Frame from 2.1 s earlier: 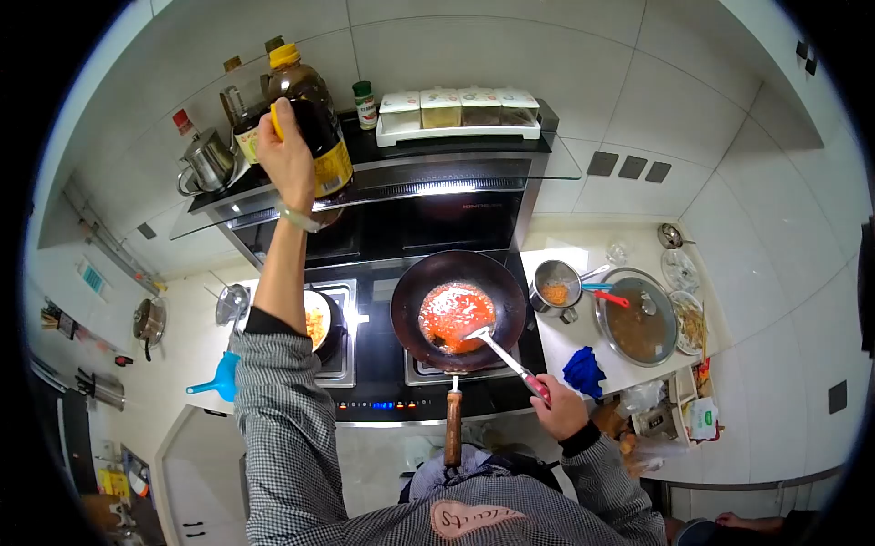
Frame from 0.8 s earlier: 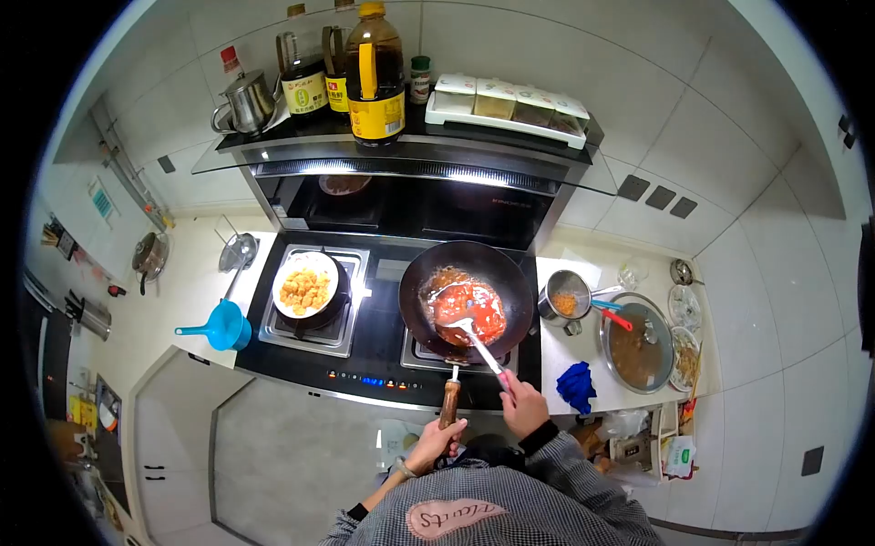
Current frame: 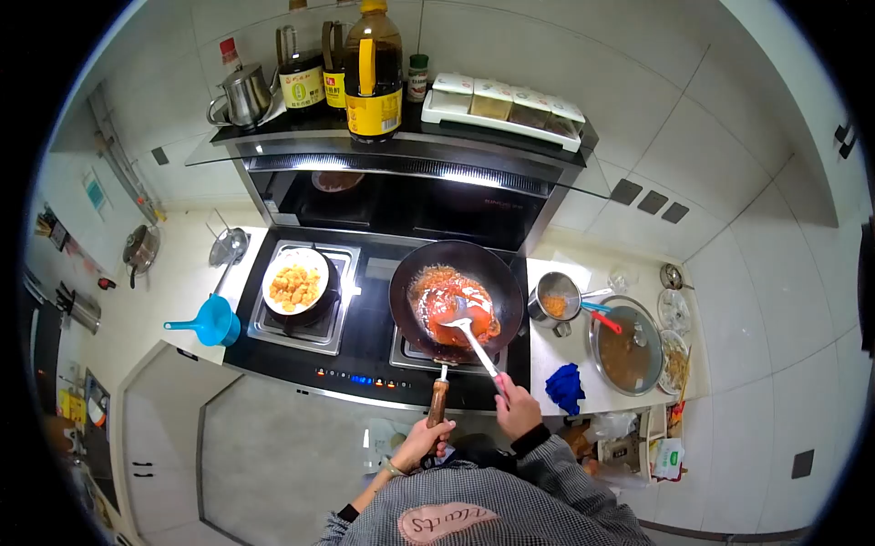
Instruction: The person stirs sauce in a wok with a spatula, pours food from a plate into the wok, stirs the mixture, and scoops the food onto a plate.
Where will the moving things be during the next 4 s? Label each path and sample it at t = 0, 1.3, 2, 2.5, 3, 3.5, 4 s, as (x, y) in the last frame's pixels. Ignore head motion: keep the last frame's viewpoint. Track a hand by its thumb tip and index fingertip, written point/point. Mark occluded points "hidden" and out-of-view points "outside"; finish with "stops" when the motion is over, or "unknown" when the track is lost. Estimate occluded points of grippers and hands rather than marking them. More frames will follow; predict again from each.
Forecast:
metal spatula with red handle: (481, 354) (512, 334) (483, 345) (487, 349) (500, 338) (491, 336) (486, 330)
right hand: (498, 395)/(504, 370) (532, 364)/(534, 349) (512, 368)/(510, 355) (517, 380)/(517, 361) (521, 348)/(518, 360) (513, 343)/(513, 353) (520, 337)/(513, 340)

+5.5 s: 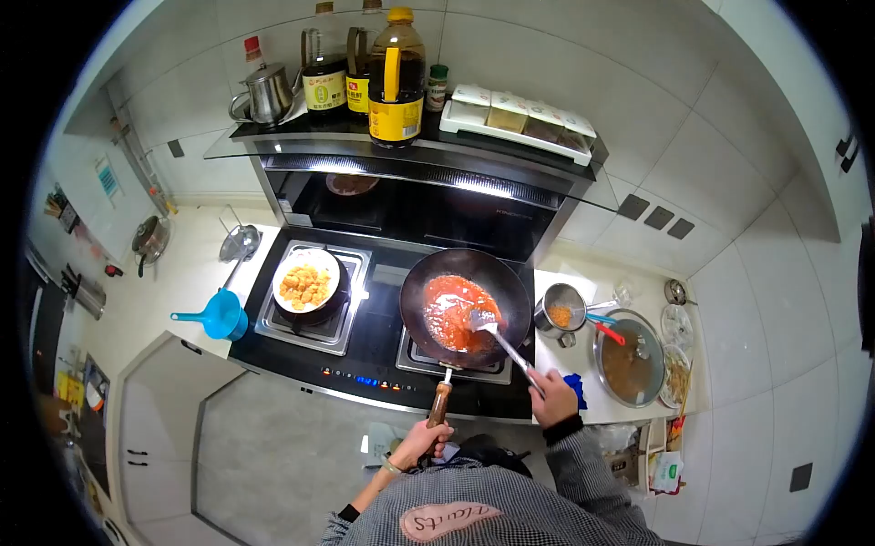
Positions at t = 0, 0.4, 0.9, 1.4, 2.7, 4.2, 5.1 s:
metal spatula with red handle: (510, 351) (509, 349) (490, 358) (483, 340) (516, 339) (519, 362) (497, 356)
right hand: (531, 390)/(530, 371) (527, 386)/(524, 367) (515, 395)/(511, 377) (506, 376)/(504, 358) (535, 374)/(531, 366) (555, 396)/(550, 377) (518, 393)/(516, 374)

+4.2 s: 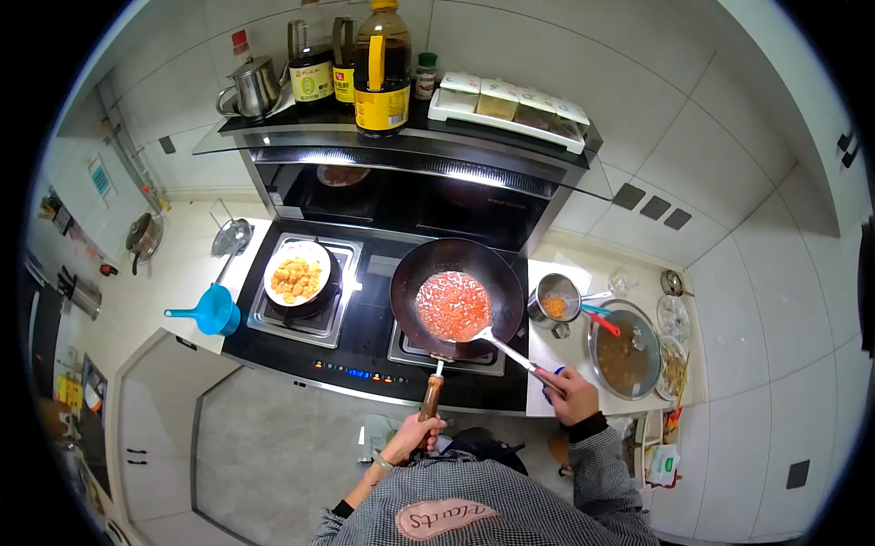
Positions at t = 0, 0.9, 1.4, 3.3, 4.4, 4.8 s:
metal spatula with red handle: (511, 354) (489, 347) (472, 340) (470, 341) (485, 340) (485, 340)
blue cleaning cloth: (556, 384) (556, 384) (556, 384) (556, 384) (421, 421) (356, 245)
left hand: (443, 424)/(437, 421) (444, 423)/(437, 424) (444, 425)/(437, 426) (445, 424)/(437, 426) (422, 424)/(428, 419) (367, 256)/(356, 247)
right hand: (548, 389)/(543, 370) (510, 386)/(507, 366) (498, 378)/(495, 359) (495, 383)/(492, 361) (454, 441)/(443, 423) (478, 450)/(476, 446)

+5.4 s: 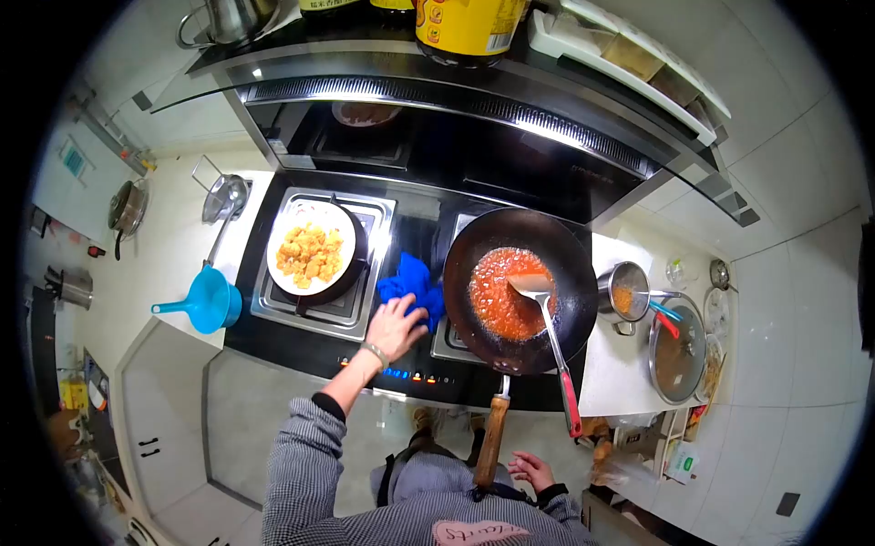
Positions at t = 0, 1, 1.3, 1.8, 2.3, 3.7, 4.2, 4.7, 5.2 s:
metal spatula with red handle: (554, 344) (554, 344) (564, 349) (555, 334) (564, 354) (551, 328) (582, 317) (532, 338) (590, 314)
blue cleaning cloth: (412, 289) (412, 291) (398, 320) stops
left hand: (424, 329)/(424, 315) (424, 332)/(425, 306) (433, 389)/(423, 360) (511, 453)/(505, 449) stops
right hand: (519, 461)/(514, 454) (593, 414)/(599, 397) (579, 421)/(590, 394) (573, 406)/(581, 382) (587, 427)/(593, 402) (580, 394)/(582, 375) (612, 376)/(614, 358) (588, 390)/(576, 389) (637, 384)/(621, 364)

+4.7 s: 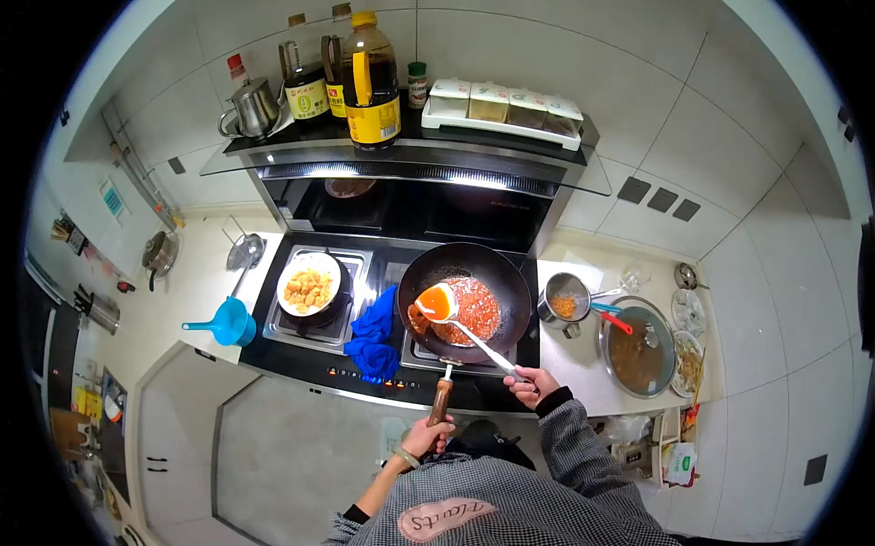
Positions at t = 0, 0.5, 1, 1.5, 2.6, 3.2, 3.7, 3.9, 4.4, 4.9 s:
metal spatula with red handle: (477, 341) (519, 314) (529, 311) (489, 344) (517, 355) (479, 337) (486, 323) (483, 343) (479, 325) (501, 341)
right hand: (518, 368)/(508, 370) (553, 352)/(541, 342) (559, 353)/(555, 339) (521, 365)/(512, 371) (550, 390)/(543, 369) (500, 374)/(499, 354) (501, 362)/(501, 341) (503, 382)/(501, 360) (497, 363)/(496, 343) (512, 379)/(512, 358)

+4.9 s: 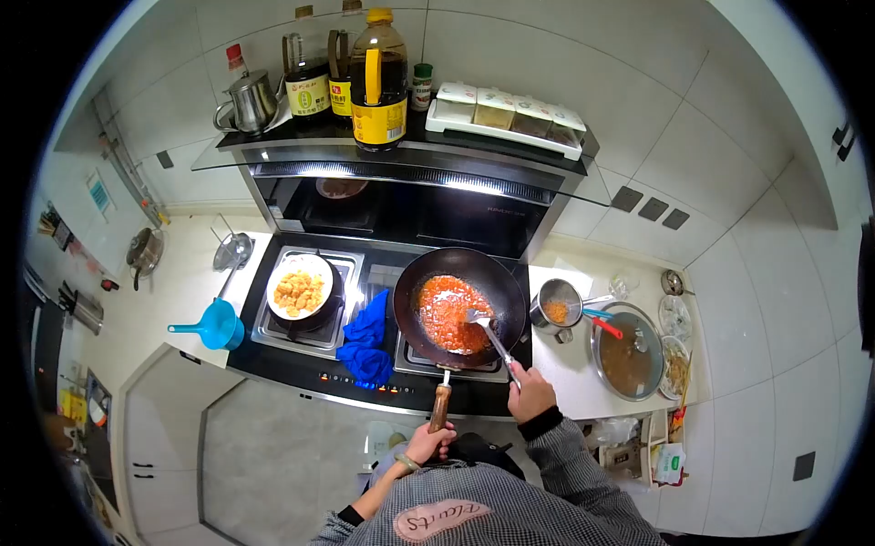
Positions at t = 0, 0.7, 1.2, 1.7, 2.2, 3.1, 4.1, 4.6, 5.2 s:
metal spatula with red handle: (499, 347) (478, 343) (487, 334) (483, 355) (486, 335) (475, 347) (490, 350) (495, 348) (498, 326)
right hand: (513, 384)/(512, 364) (507, 361)/(506, 352) (506, 355)/(505, 347) (506, 372)/(503, 361) (502, 359)/(501, 349) (499, 366)/(496, 356) (519, 366)/(515, 355) (513, 371)/(515, 355) (527, 367)/(529, 349)

